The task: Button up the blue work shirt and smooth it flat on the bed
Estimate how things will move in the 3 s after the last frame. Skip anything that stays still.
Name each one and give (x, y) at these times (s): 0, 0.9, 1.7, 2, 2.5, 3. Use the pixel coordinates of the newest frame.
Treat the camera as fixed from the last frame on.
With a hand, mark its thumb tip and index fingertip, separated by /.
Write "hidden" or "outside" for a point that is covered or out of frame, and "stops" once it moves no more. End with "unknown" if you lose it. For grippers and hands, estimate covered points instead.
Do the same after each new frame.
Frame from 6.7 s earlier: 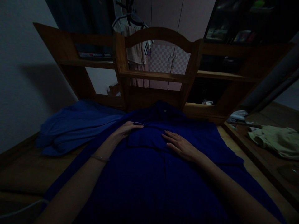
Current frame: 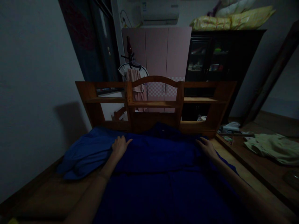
left hand: (130, 139)/(125, 139) (164, 142)/(164, 138) unknown
right hand: (198, 140)/(197, 140) (168, 154)/(164, 144) (168, 154)/(168, 142) unknown

